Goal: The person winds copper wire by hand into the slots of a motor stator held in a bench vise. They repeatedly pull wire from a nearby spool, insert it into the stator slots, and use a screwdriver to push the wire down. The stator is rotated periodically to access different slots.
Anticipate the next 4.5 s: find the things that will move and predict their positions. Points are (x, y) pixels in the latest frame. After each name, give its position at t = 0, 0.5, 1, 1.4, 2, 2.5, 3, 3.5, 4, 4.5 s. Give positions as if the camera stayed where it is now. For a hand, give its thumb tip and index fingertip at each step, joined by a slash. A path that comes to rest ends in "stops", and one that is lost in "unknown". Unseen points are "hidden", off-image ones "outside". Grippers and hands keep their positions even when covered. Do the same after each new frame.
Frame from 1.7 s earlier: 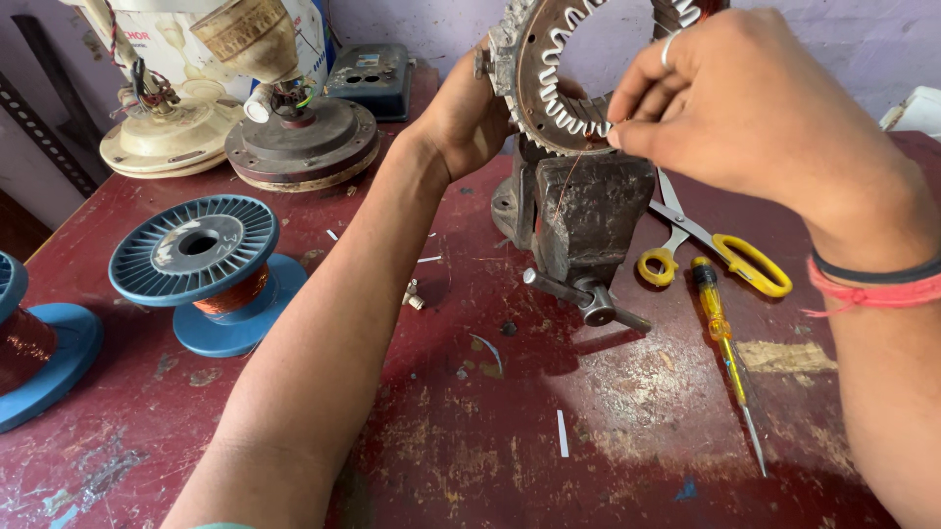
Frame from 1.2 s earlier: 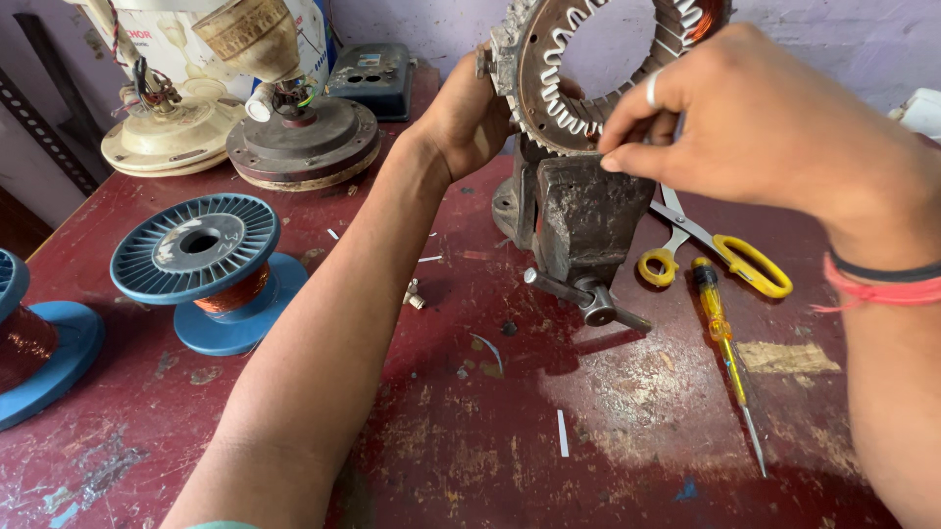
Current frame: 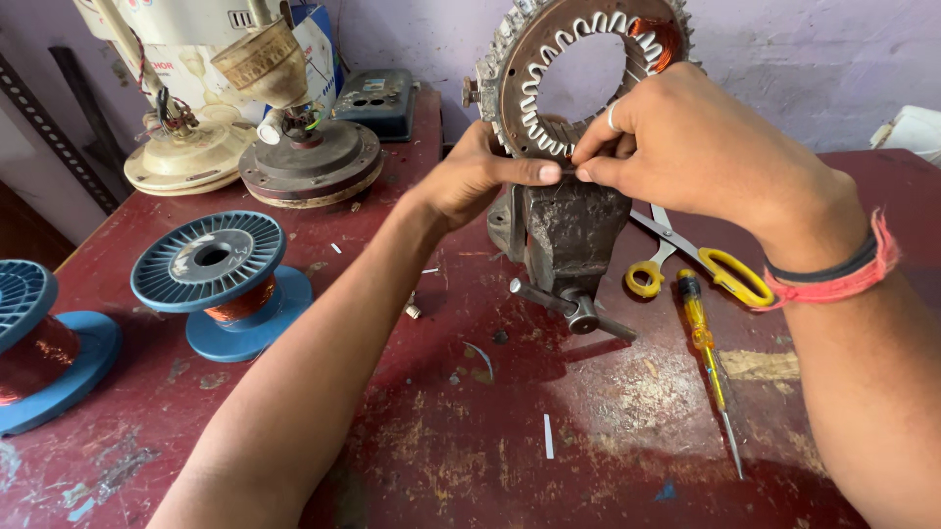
motor stator: (585, 73) (579, 73) (575, 74) (576, 75) (573, 72) (588, 68) (590, 68) (595, 56) (598, 59) outside
thin copper wire strand: (570, 173) (604, 158) (610, 134) (604, 152) (599, 190) hidden hidden hidden hidden hidden
left hand: (554, 179)/(562, 127) (572, 161)/(561, 128) (568, 163)/(570, 136) (570, 168)/(570, 134) (569, 167)/(562, 122) (573, 166)/(570, 126) (579, 163)/(578, 130) (584, 156)/(580, 130) (582, 155)/(577, 128) (624, 130)/(605, 87)
right hand: (596, 170)/(585, 153) (635, 154)/(629, 132) (638, 122)/(627, 116) (623, 147)/(615, 141) (612, 195)/(598, 175) (717, 58)/(676, 13) (620, 144)/(594, 70) (625, 147)/(611, 64) (654, 119)/(621, 69) (667, 73)/(641, 2)

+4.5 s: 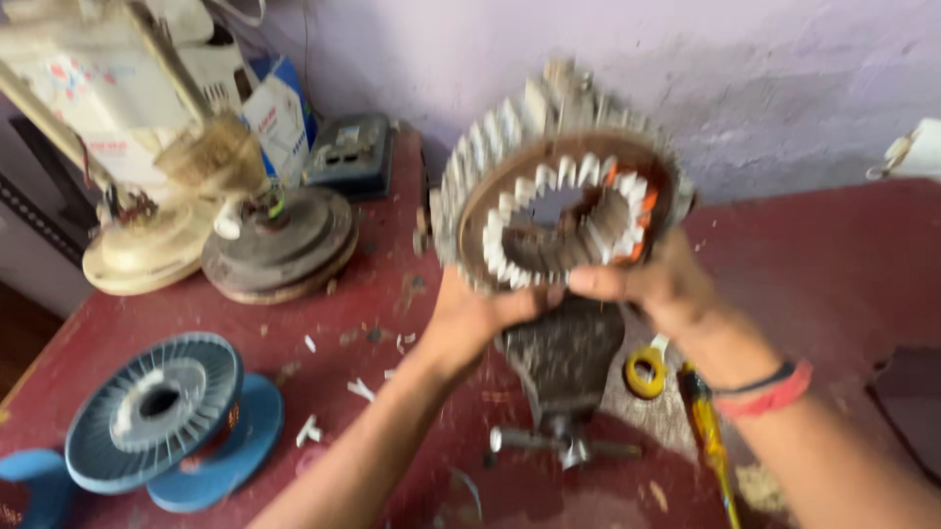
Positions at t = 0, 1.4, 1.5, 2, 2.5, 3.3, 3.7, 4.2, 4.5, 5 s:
motor stator: (559, 188) (573, 188) (570, 192) (593, 165) (577, 176) stops
blue copper wire spool with grey centre: (174, 422) (174, 422) (174, 422) (174, 422) (214, 399) (253, 412) (173, 378) (315, 372) (1, 301) (68, 355)
thin copper wire strand: hidden (617, 278) (618, 289) (625, 377) (589, 356) (703, 122) (703, 122) (687, 386) (683, 448) (679, 521)
left hand: (556, 299)/(545, 243) (566, 286)/(550, 237) (565, 287)/(552, 238) (566, 279)/(525, 199) (242, 417)/(195, 323) outside/(145, 211) outside/(21, 250) (271, 389)/(243, 269) outside (98, 351)/(20, 290)
right hand: (576, 282)/(565, 188) (622, 294)/(620, 308) (623, 335)/(619, 350) (620, 494)/(620, 512) (620, 455)/(613, 463) outside/(409, 402) outside/(540, 406) (588, 493)/outside (867, 503)/outside outside

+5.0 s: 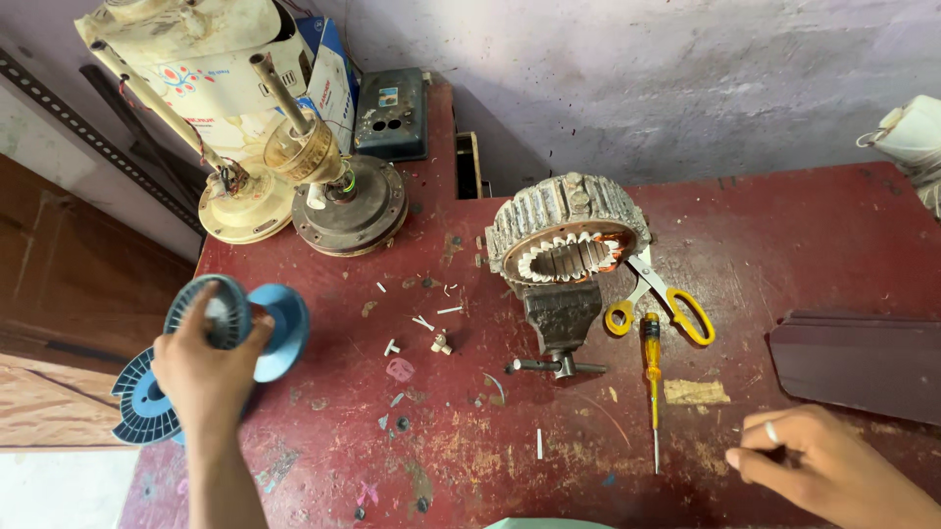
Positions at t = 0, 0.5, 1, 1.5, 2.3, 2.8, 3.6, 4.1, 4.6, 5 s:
blue copper wire spool with grey centre: (238, 326) (298, 320) stops
thin copper wire strand: (610, 419) (634, 451) (620, 335) (572, 291) (588, 301) (599, 291) (583, 291) (585, 307) (577, 310) (581, 302)
left hand: (263, 329)/(211, 295) (324, 331)/(308, 284) (482, 325)/(403, 244) (563, 293)/(554, 246) (562, 295)/(555, 257) (564, 295)/(557, 245) (562, 292)/(555, 250) (558, 291)/(552, 248) (558, 297)/(553, 250) (503, 314)/(496, 292)
right hand: (738, 459)/(768, 461) (655, 476)/(660, 472) (634, 340)/(631, 331) (578, 296)/(588, 281) (593, 328)/(590, 331) (619, 291)/(669, 202) (596, 293)/(595, 240) (585, 340)/(583, 341) (584, 472)/(590, 474) (585, 318)/(592, 313)

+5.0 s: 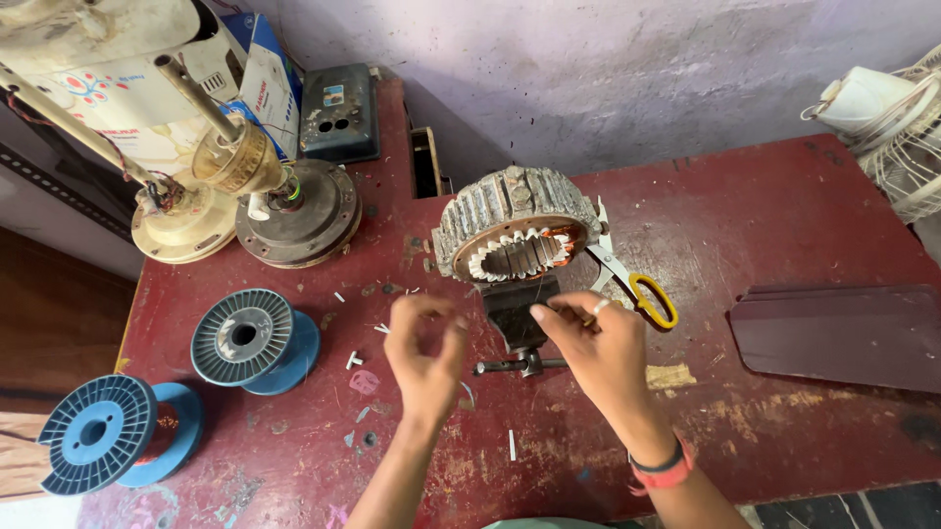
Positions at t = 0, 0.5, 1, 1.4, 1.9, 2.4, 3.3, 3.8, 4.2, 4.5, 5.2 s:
thin copper wire strand: (537, 297) (530, 331) (544, 364) (557, 319) (549, 288) (511, 250) (528, 274) (528, 268) (532, 274) (527, 274) (543, 268)
left hand: (459, 315)/(449, 293) (531, 321)/(545, 292) (542, 321)/(540, 298) (537, 316)/(534, 302) (525, 302)/(519, 287) (387, 220)/(438, 223) (439, 179)/(489, 223) (449, 181)/(493, 200) (479, 200)/(500, 205) (495, 213)/(510, 212) (444, 282)/(457, 213)
right hand: (542, 313)/(549, 307) (538, 340)/(539, 337) (552, 383)/(553, 377) (566, 329)/(564, 320) (567, 314)/(557, 291) (526, 268)/(515, 242) (532, 300)/(532, 280) (531, 296)/(530, 270) (527, 307)/(532, 279) (516, 315)/(530, 277) (551, 269)/(609, 173)

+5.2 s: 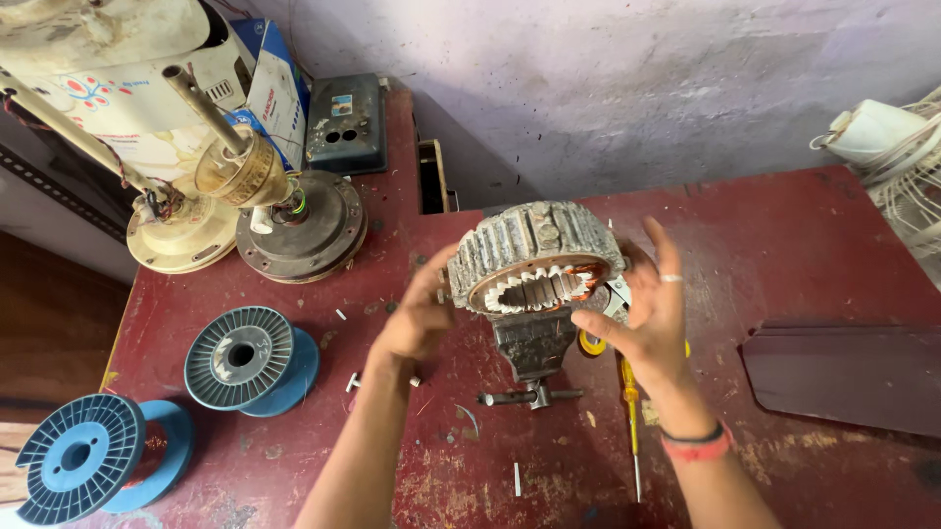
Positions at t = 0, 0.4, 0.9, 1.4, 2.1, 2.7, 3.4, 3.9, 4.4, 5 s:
thin copper wire strand: (565, 312) (574, 309) (556, 316) (560, 362) (557, 348) (546, 419) (562, 322) (531, 293) (537, 289) (547, 322)
left hand: (459, 320)/(475, 248) (538, 322)/(527, 285) (539, 321)/(529, 285) (540, 324)/(529, 276) (501, 363)/(486, 344) (558, 371)/(567, 348) (513, 358)/(516, 340) (442, 234)/(490, 248) (463, 225)/(497, 235) (459, 221)/(497, 235)
right hand: (576, 317)/(640, 219) (576, 327)/(612, 293) (560, 323)/(568, 327) (563, 466)/(565, 475) (558, 380)/(561, 368) (544, 437)/(546, 435) (585, 339)/(572, 316) (552, 312)/(538, 288) (547, 303)/(541, 279) (550, 346)/(551, 328)

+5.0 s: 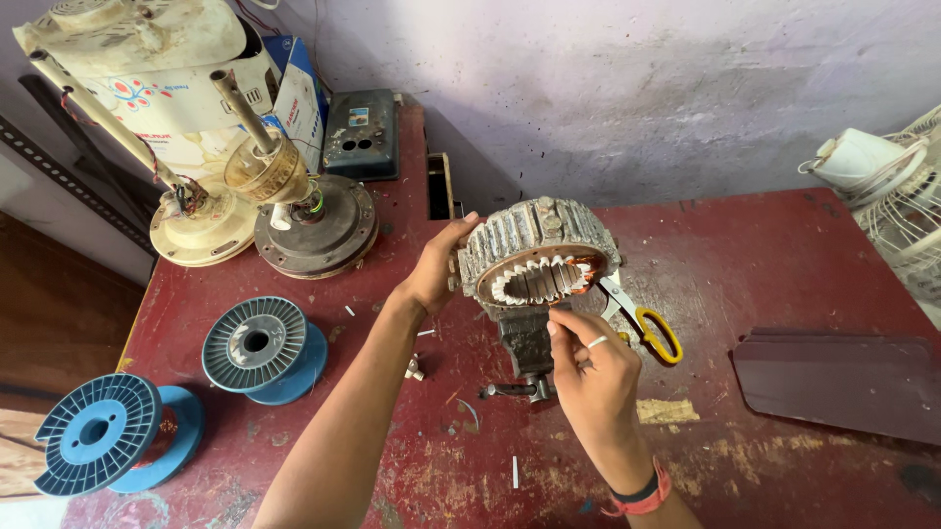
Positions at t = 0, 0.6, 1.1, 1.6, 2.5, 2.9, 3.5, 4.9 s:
yellow screwdriver: (608, 355) (608, 355) (608, 355) (608, 355) (608, 355) (608, 355) (608, 355) (717, 384)
thin copper wire strand: (551, 306) (555, 299) (563, 308) (568, 326) hidden hidden hidden hidden
left hand: (472, 214)/(505, 229) (490, 198)/(524, 228) (513, 195)/(540, 227) (504, 244)/(519, 230) (508, 329)/(502, 258) (539, 316)/(529, 277) stops
right hand: (554, 327)/(555, 311) (556, 310)/(562, 296) (563, 321)/(569, 310) (567, 346)/(574, 336) (584, 301)/(598, 208) (557, 306)/(549, 264) (560, 307)/(551, 267) (661, 402)/(666, 396)

